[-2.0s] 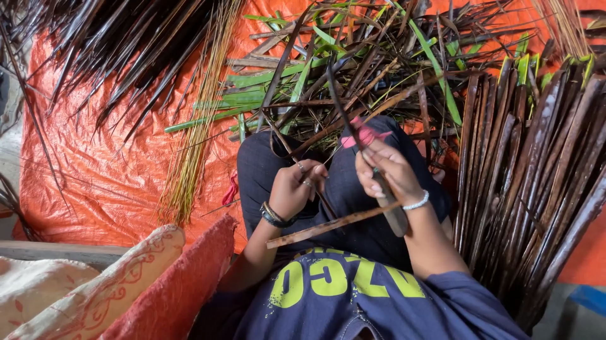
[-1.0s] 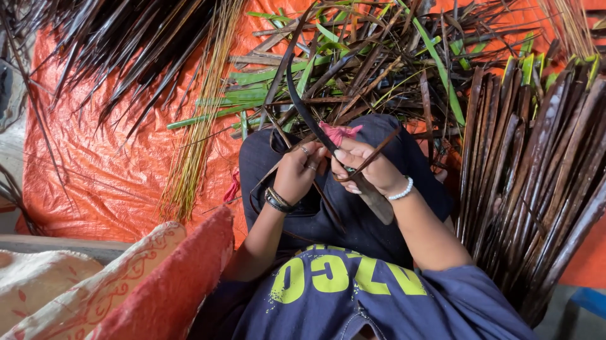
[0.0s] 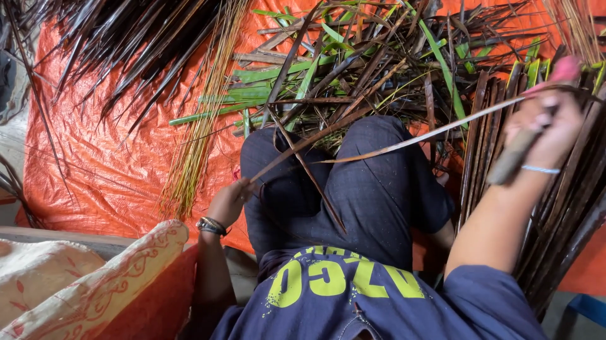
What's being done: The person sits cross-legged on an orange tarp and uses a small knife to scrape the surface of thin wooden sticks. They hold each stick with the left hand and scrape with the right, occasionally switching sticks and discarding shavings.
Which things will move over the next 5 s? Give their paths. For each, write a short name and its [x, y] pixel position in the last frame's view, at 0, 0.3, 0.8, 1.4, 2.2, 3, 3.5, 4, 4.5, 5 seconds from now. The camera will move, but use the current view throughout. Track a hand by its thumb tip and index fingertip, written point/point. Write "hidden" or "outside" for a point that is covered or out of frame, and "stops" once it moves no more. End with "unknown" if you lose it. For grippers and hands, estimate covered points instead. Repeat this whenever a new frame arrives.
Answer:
curved knife with wooden handle: [540, 121] [355, 158] [331, 174] [351, 145] [412, 146] [331, 162] [340, 171] [368, 162] [358, 168] [370, 155]
thin palm leaf rib stick: [308, 142] [339, 120] [355, 108] [368, 100] [306, 132] [391, 102] [396, 101] [397, 109] [383, 102] [381, 109]
left hand: [252, 188]/[249, 192] [305, 161]/[313, 159] [320, 156]/[324, 159] [325, 160]/[326, 156] [256, 124]/[256, 123] [323, 157]/[327, 164] [321, 164]/[328, 168] [315, 170]/[320, 172] [308, 170]/[315, 177] [317, 181]/[316, 174]
right hand: [552, 91]/[551, 102] [363, 164]/[352, 136] [337, 176]/[324, 151] [354, 151]/[344, 128] [411, 144]/[409, 131] [338, 166]/[323, 143] [345, 171]/[325, 159] [371, 156]/[353, 153] [357, 162]/[336, 153] [369, 152]/[353, 136]

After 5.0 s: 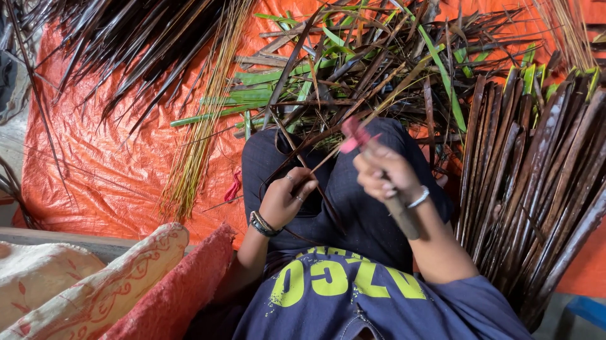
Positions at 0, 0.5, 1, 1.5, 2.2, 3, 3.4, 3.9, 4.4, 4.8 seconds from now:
curved knife with wooden handle: [367, 156] [365, 165] [366, 160] [360, 158] [333, 185] [391, 146] [352, 176] [360, 167] [401, 137] [347, 170]
thin palm leaf rib stick: [379, 110] [365, 108] [369, 114] [358, 112] [354, 122] [375, 118] [369, 120] [371, 110] [368, 128] [370, 124]
left hand: [315, 182]/[314, 176] [299, 175]/[307, 187] [303, 182]/[308, 196] [299, 188]/[298, 199] [294, 191]/[293, 208] [313, 174]/[322, 182] [311, 175]/[316, 190] [311, 176]/[318, 185] [298, 180]/[305, 190] [301, 180]/[308, 189]
right hand: [367, 153]/[351, 137] [361, 164]/[375, 178] [366, 152]/[346, 137] [360, 154]/[343, 141] [338, 182]/[326, 184] [389, 137]/[381, 135] [355, 172]/[340, 167] [359, 167]/[341, 157] [403, 136]/[387, 109] [354, 172]/[334, 154]

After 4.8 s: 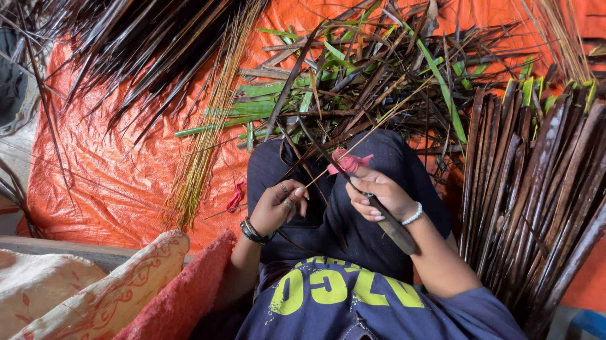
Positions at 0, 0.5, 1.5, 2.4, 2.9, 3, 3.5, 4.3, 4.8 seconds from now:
curved knife with wooden handle: [347, 178] [388, 154] [375, 169] [467, 105] [351, 169] [347, 173] [347, 173] [400, 148] [380, 158]
thin palm leaf rib stick: [369, 133] [363, 144] [369, 133] [355, 140] [365, 136] [364, 134] [370, 124] [369, 135] [366, 134]
left hand: [302, 189]/[309, 197] [308, 193]/[315, 191] [317, 182]/[326, 193] [282, 191]/[286, 200] [301, 188]/[309, 201] [309, 186]/[316, 193] [324, 170]/[334, 180] [311, 190]/[311, 204] [306, 197]/[304, 203]
right hand: [354, 181]/[334, 163] [388, 153]/[371, 130] [368, 157]/[380, 183] [466, 104]/[461, 69] [359, 170]/[339, 154] [354, 175]/[334, 158] [355, 177]/[334, 158] [402, 146]/[384, 125] [383, 155]/[366, 143]

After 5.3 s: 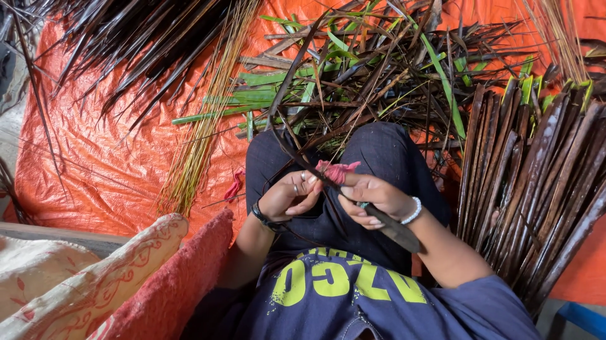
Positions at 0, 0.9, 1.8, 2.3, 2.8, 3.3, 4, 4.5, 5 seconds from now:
curved knife with wooden handle: [338, 188] [350, 164] [394, 145] [392, 140] [408, 135] [359, 177] [406, 141] [357, 162] [435, 121]
thin palm leaf rib stick: [350, 137] [355, 131] [362, 133] [363, 132] [363, 140] [367, 130] [368, 134] [361, 127] [374, 135]
left hand: [315, 177]/[318, 191] [310, 186]/[308, 188] [308, 191]/[309, 202] [314, 187]/[321, 195] [302, 197]/[309, 210] [336, 163]/[347, 170] [319, 181]/[323, 171] [316, 177]/[322, 167] [308, 186]/[316, 176]
right hand: [346, 190]/[320, 179] [359, 165]/[338, 150] [392, 139]/[376, 131] [393, 135]/[376, 133] [406, 118]/[409, 139] [364, 173]/[342, 161] [405, 131]/[402, 136] [362, 162]/[342, 147] [438, 113]/[443, 98]

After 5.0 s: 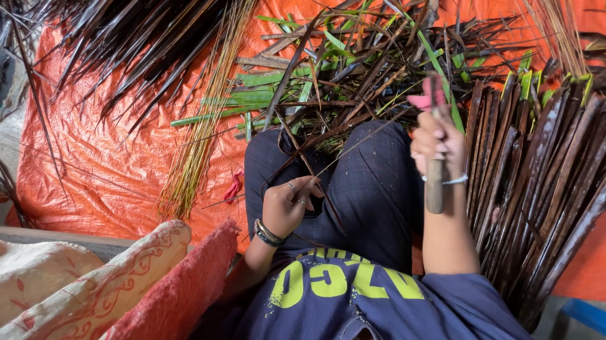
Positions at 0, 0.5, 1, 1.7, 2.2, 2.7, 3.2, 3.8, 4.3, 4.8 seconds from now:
curved knife with wooden handle: [435, 118] [383, 149] [420, 142] [396, 166] [359, 167] [344, 177] [353, 179] [345, 198] [375, 159] [353, 161]
thin palm leaf rib stick: [374, 133] [363, 131] [342, 151] [303, 158] [344, 111] [328, 195] hidden hidden hidden hidden
brown palm leaflet with thin rib: hidden hidden hidden hidden hidden hidden hidden [314, 90] [340, 125] [349, 142]
left hand: [309, 185]/[317, 175] [311, 181]/[319, 185] [279, 175]/[299, 161] [354, 170]/[357, 166] [332, 184]/[332, 189] [321, 203]/[322, 201] [291, 169]/[288, 147] [306, 81]/[313, 88] [303, 174]/[315, 177] [307, 184]/[314, 177]
right hand: [438, 111]/[442, 95] [383, 144]/[369, 131] [424, 123]/[422, 149] [403, 170]/[385, 151] [364, 170]/[346, 147] [346, 166]/[345, 182] [351, 170]/[345, 180] [338, 199]/[331, 202] [378, 156]/[368, 130] [357, 164]/[344, 142]

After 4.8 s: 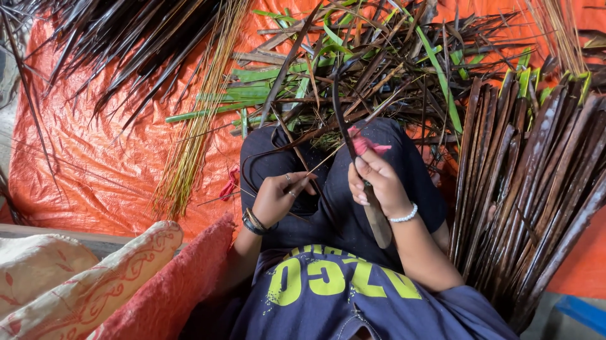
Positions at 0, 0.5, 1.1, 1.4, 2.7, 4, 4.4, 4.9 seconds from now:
curved knife with wooden handle: [354, 157] [355, 157] [383, 123] [376, 122] [338, 169] [386, 154] [405, 132] [384, 146]
brown palm leaflet with thin rib: [350, 138] [357, 131] [359, 137] [353, 137] [354, 137] [333, 134] [341, 144] [345, 139]
left hand: [308, 181]/[315, 173] [322, 171]/[325, 162] [315, 184]/[320, 171] [311, 184]/[316, 170] [308, 180]/[313, 172] [304, 185]/[310, 185] [305, 190]/[308, 186] [305, 187]/[307, 177]
right hand: [359, 160]/[346, 138] [361, 158]/[347, 141] [384, 127]/[381, 102] [378, 128]/[370, 118] [343, 170]/[330, 152] [382, 158]/[376, 146] [396, 118]/[403, 129] [376, 139]/[383, 134]

